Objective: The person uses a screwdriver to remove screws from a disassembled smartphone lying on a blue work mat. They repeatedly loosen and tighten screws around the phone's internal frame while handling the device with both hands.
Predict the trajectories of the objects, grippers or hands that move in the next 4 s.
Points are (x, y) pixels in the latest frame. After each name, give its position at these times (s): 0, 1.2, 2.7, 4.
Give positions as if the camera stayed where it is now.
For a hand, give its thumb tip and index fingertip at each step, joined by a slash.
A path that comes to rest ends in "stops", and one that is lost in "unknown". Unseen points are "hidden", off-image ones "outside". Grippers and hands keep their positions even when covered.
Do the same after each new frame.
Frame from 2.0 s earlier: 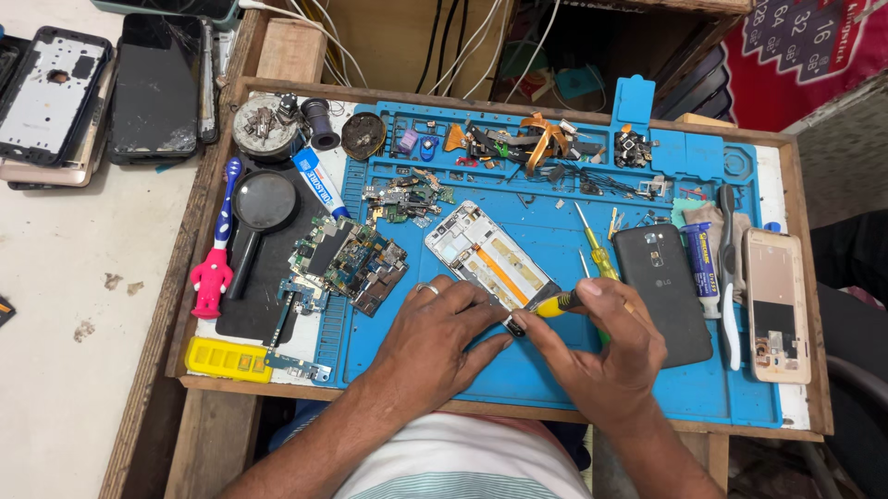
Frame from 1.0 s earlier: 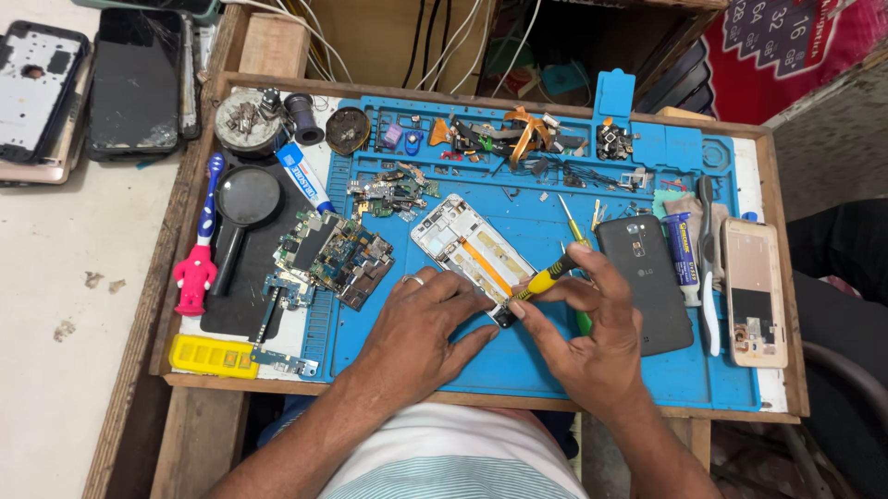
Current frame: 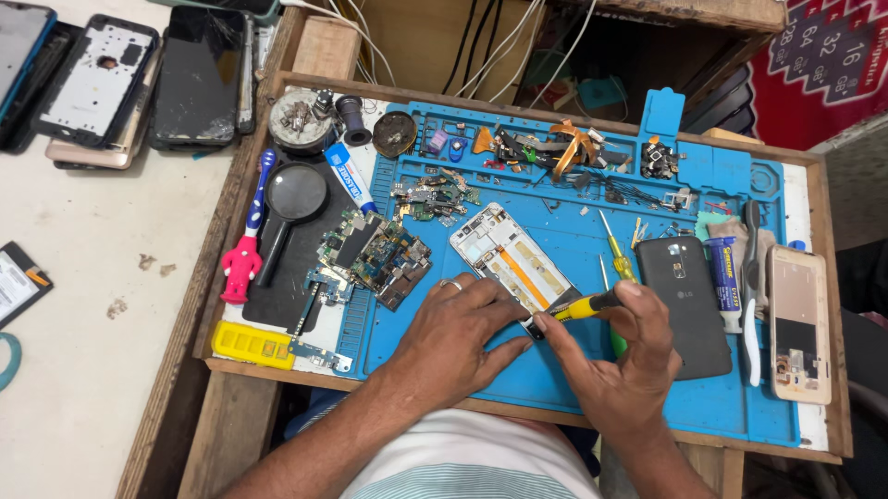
yellow and black screwdriver: (581, 308) (584, 309) (570, 333) (563, 341)
left hand: (524, 348)/(524, 318) (525, 349)/(524, 317) (565, 361)/(573, 325) (547, 356)/(567, 335)
right hand: (548, 321)/(624, 284) (552, 323)/(631, 287) (511, 371)/(595, 328) (492, 393)/(582, 340)

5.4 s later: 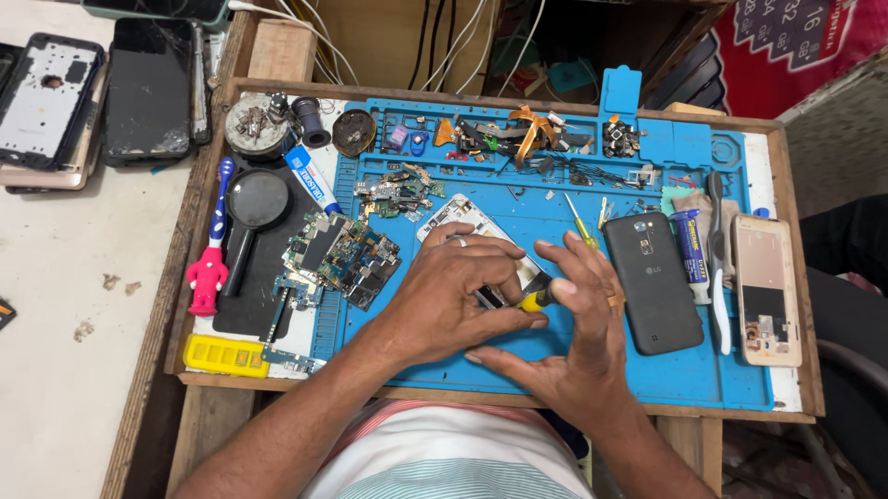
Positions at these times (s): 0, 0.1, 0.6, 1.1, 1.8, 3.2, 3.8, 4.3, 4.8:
yellow and black screwdriver: (533, 301) (531, 299) (534, 295) (540, 301) (550, 283) (622, 256) (620, 256) (558, 280) (590, 268)
white disassembled smartphone frame: (481, 247) (481, 246) (478, 251) (469, 255) (494, 265) (486, 266) (485, 250) (449, 260) (459, 255)
left hand: (532, 329)/(508, 307) (528, 332)/(527, 299) (531, 329)/(517, 298) (518, 322)/(508, 290) (471, 322)/(478, 303) (528, 338)/(527, 316) (511, 329)/(513, 321) (493, 284)/(493, 286) (477, 310)/(473, 305)
right hand: (474, 356)/(554, 283) (477, 355)/(553, 282) (485, 350)/(559, 274) (515, 336)/(572, 273) (520, 313)/(589, 246) (583, 290)/(672, 210) (578, 296)/(686, 214) (522, 297)/(592, 242) (554, 292)/(661, 242)

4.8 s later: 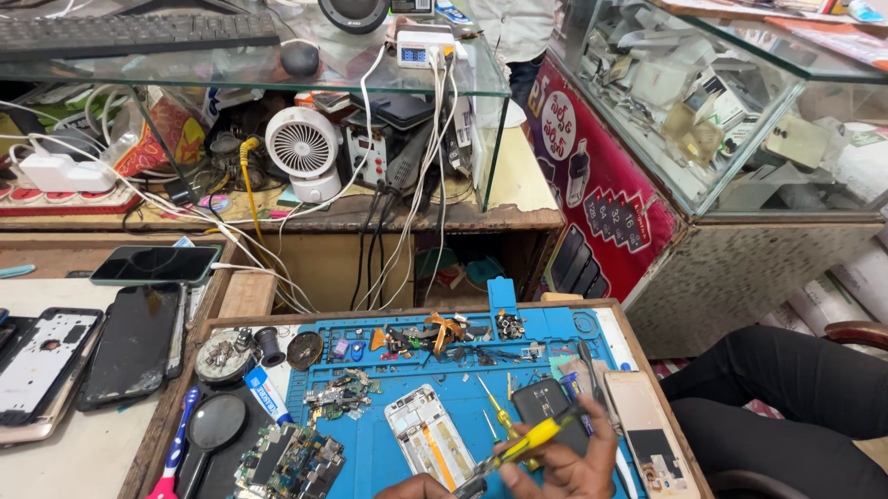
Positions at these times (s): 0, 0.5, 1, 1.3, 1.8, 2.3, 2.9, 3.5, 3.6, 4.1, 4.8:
yellow and black screwdriver: (536, 435) (539, 446) (520, 439) (507, 439) (500, 450) (487, 459) (490, 446) (484, 460) (486, 458) (472, 471) (475, 474)
white disassembled smartphone frame: (431, 444) (435, 454) (439, 435) (437, 430) (437, 431) (438, 431) (438, 430) (438, 431) (438, 431) (441, 428) (444, 418)
left hand: outside/(450, 498) outside outside/(428, 481) outside/(429, 475) unknown
right hand: (512, 462)/(583, 404) (518, 482)/(572, 409) (505, 468)/(541, 403) (495, 468)/(525, 403) (490, 479)/(519, 415) (480, 486)/(499, 435) (481, 478)/(505, 412) (474, 487)/(495, 436) (473, 484)/(496, 435) (452, 498)/(479, 450) (490, 491)/(488, 483)

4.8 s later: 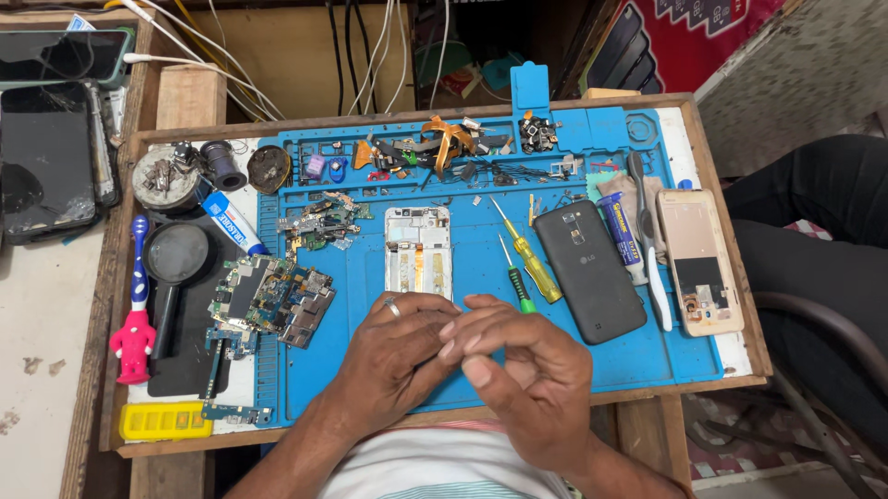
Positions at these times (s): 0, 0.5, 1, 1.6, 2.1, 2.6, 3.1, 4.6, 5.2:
yellow and black screwdriver: (459, 337) (462, 338) (458, 343) (472, 340) (467, 338) (458, 348) (463, 347) (459, 356) (504, 318)
white disassembled smartphone frame: (419, 266) (416, 264) (405, 259) (405, 257) (404, 247) (407, 248) (394, 274) (402, 265) (399, 252)
left hand: (463, 353)/(462, 337) (465, 359)/(466, 325) (466, 360)/(458, 337) (479, 369)/(458, 340) (489, 364)/(470, 323) (477, 368)/(446, 335) (481, 381)/(473, 341) (480, 381)/(461, 348) (524, 360)/(478, 304)
right hand: (476, 365)/(474, 354) (465, 324)/(447, 307) (460, 323)/(431, 273) (475, 319)/(447, 250) (474, 323)/(446, 243) (450, 338)/(439, 242) (464, 342)/(455, 232) (451, 358)/(461, 223) (528, 294)/(526, 243)

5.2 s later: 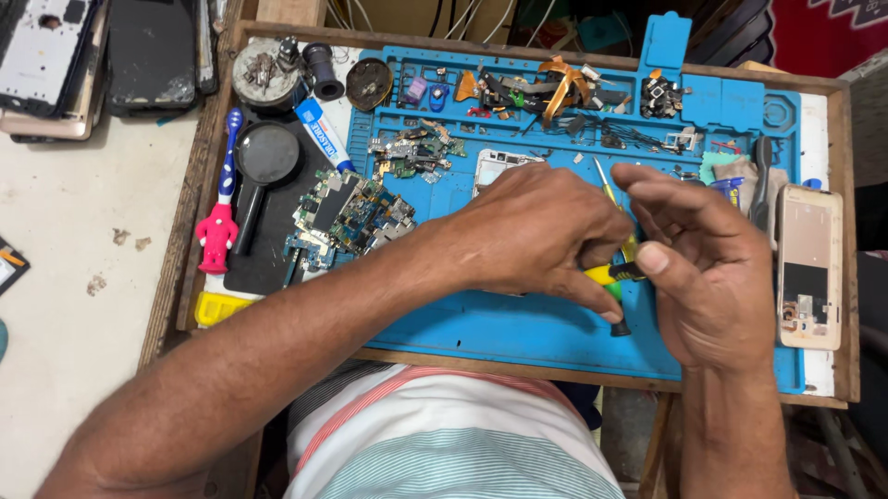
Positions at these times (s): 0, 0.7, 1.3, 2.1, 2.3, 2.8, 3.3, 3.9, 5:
yellow and black screwdriver: (602, 274) (579, 274) (569, 253) (584, 245) (586, 245) (583, 243) (572, 252) (546, 296) hidden
white disassembled smartphone frame: (501, 187) (494, 224) (496, 221) (498, 223) (497, 223) (496, 223) (496, 224) (502, 227) (501, 194)
left hand: (614, 321)/(572, 256) (474, 302)/(470, 272) (478, 300)/(473, 271) (479, 303)/(474, 273) (478, 304)/(474, 274) (479, 303)/(473, 275) (479, 301)/(473, 276) (523, 302)/(533, 254) (548, 314)/(550, 293)
right hand: (642, 252)/(645, 198) (610, 258)/(620, 228) (542, 276)/(589, 210) (558, 264)/(614, 193) (558, 263)/(616, 192) (553, 263)/(611, 189) (544, 275)/(592, 211) (520, 326)/(552, 273) (599, 304)/(565, 292)

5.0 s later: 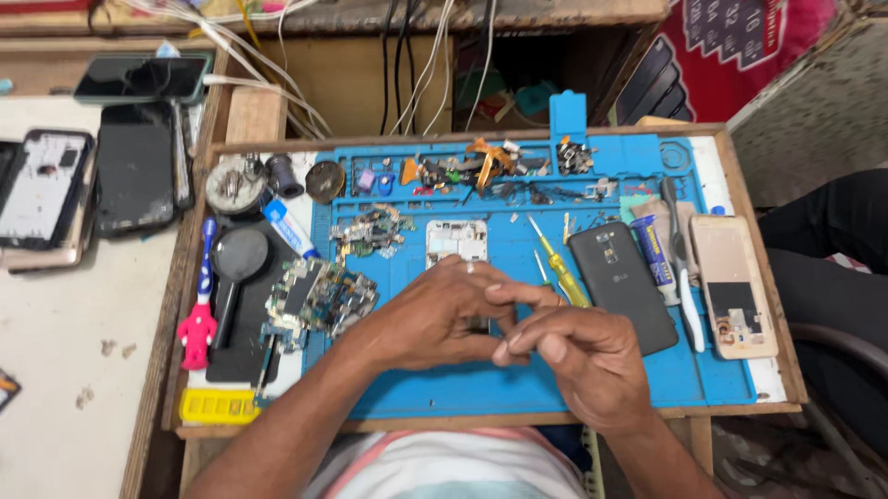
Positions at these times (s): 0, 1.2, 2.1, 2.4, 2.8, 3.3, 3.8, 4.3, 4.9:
left hand: (509, 357)/(510, 337) (503, 344)/(508, 319) (508, 357)/(507, 335) (507, 355)/(517, 323) (506, 354)/(510, 323) (511, 352)/(518, 319) (505, 345)/(506, 323) (504, 350)/(499, 326) (505, 343)/(497, 322)
right hand: (547, 342)/(518, 335) (530, 322)/(533, 300) (519, 336)/(542, 324) (516, 338)/(542, 321) (520, 339)/(541, 322) (518, 339)/(540, 319) (515, 333)/(539, 312) (497, 345)/(532, 317) (498, 327)/(537, 300)

